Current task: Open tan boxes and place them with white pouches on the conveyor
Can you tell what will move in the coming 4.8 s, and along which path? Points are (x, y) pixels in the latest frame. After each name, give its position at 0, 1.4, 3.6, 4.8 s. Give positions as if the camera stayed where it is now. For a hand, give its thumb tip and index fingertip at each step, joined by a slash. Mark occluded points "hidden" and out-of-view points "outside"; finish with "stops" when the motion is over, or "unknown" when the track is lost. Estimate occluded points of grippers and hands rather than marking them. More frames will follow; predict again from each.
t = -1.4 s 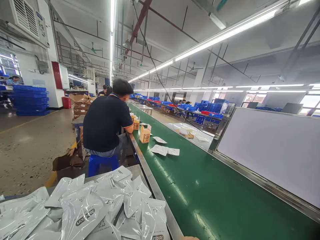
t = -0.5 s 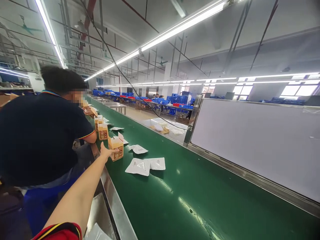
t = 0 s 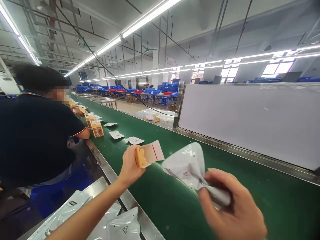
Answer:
pair of white pouches: (133, 150) (133, 150) (161, 174) hidden
left hand: (144, 161)/(139, 147) outside/(183, 238) unknown

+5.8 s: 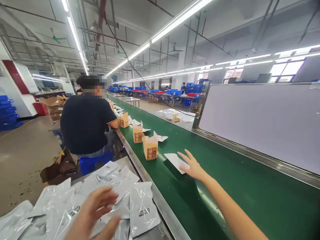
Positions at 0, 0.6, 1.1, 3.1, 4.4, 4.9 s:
tan box: (150, 147) (155, 154) (177, 182) hidden hidden hidden
white pouch: (176, 162) (183, 165) (202, 181) hidden hidden hidden
tan box: (138, 133) (138, 133) (138, 133) (159, 154) (211, 215) hidden
left hand: (134, 190)/(120, 176) (159, 158)/(149, 145) (184, 184)/(173, 167) (160, 163)/(145, 143) (201, 215)/(200, 195) (187, 200)/(177, 174)
right hand: (182, 167)/(179, 154) (190, 169)/(184, 162) (211, 181)/(203, 177) (211, 165)/(213, 158) outside/(198, 227) unknown

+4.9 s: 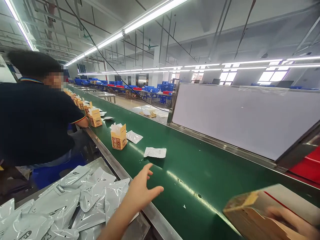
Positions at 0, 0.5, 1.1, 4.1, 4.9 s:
tan box: (118, 137) (122, 137) (148, 142) hidden hidden
white pouch: (155, 153) (155, 153) (164, 159) hidden hidden
tan box: (95, 117) (95, 117) (95, 117) (95, 117) (138, 136)
white pouch: (134, 137) (134, 137) (134, 137) (172, 163) (192, 139)
left hand: (160, 187)/(152, 166) (129, 147)/(110, 141) (148, 158)/(137, 147) (120, 163)/(117, 158) (133, 152)/(129, 139)

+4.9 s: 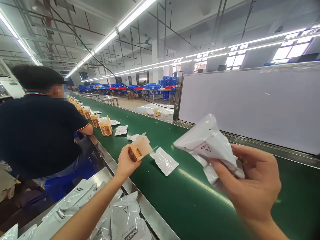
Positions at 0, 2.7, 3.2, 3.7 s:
tan box: (106, 126) (106, 126) (122, 140) (146, 150)
white pouch: (165, 161) (165, 161) (194, 169) (233, 179)
left hand: (138, 161)/(132, 147) (123, 207)/(124, 200) (125, 143)/(114, 135) (142, 162)/(138, 144)

